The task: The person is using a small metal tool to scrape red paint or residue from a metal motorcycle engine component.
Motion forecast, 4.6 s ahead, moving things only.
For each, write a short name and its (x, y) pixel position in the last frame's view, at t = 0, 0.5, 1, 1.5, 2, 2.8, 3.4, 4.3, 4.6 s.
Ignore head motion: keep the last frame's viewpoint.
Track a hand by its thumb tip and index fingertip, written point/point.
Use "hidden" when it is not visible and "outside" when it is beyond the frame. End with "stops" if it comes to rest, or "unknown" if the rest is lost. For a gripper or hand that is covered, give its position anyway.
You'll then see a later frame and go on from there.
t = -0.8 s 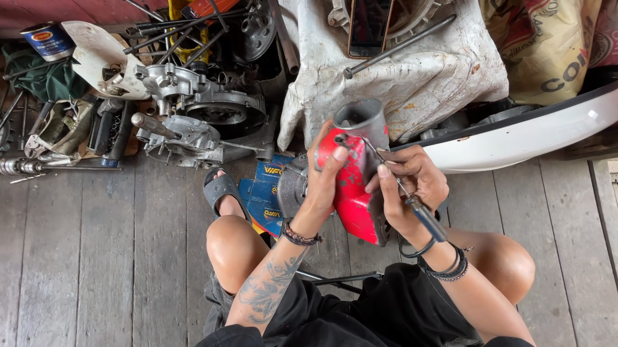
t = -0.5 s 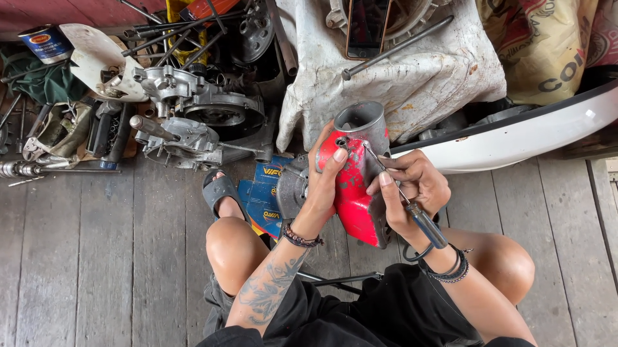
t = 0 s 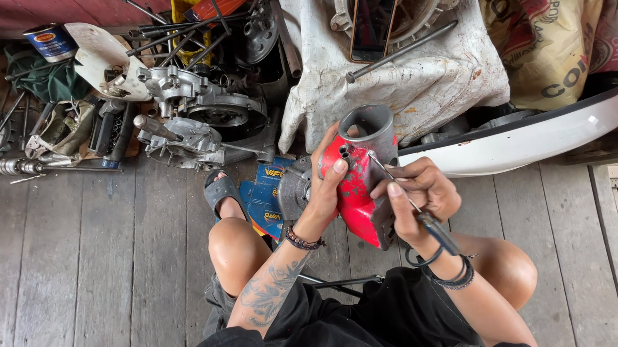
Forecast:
red painted metal engine component: (361, 174) (359, 174) (359, 173) (363, 175) (352, 161) (340, 149) (335, 151) (341, 151) (342, 151)
screwdriver with dark handle: (419, 212) (411, 215) (410, 210) (421, 213) (402, 220) (406, 212) (409, 221) stops
left hand: (348, 158)/(347, 116) (341, 159)/(346, 118) (340, 150)/(346, 116) (350, 157)/(352, 118) (334, 160)/(325, 120) (340, 168)/(306, 117) (340, 179)/(294, 118) (337, 174)/(304, 118) (335, 176)/(304, 116)
right hand: (397, 182)/(401, 191) (381, 181)/(390, 193) (380, 175)/(389, 191) (392, 180)/(400, 190) (379, 183)/(383, 194) (376, 180)/(381, 188) (373, 192)/(380, 199) (374, 184)/(382, 194) (375, 186)/(381, 196)

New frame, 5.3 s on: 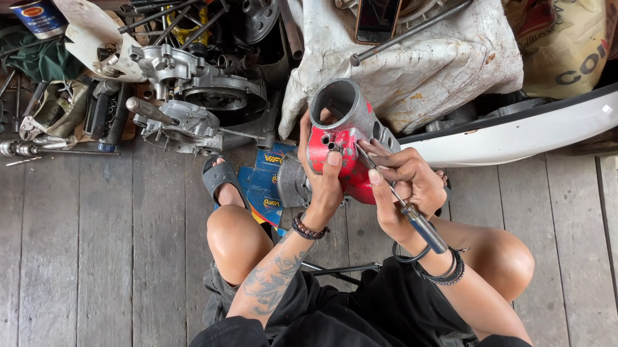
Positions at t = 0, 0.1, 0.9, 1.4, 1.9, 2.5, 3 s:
red painted metal engine component: (349, 145) (350, 145) (350, 147) (358, 148) (353, 150) (359, 155) (359, 155)
left hand: (335, 161)/(319, 109) (335, 161)/(318, 107) (338, 146)/(325, 105) (348, 135)/(327, 104) (342, 138)/(330, 101) (341, 123)/(335, 96) (339, 126)/(333, 103)

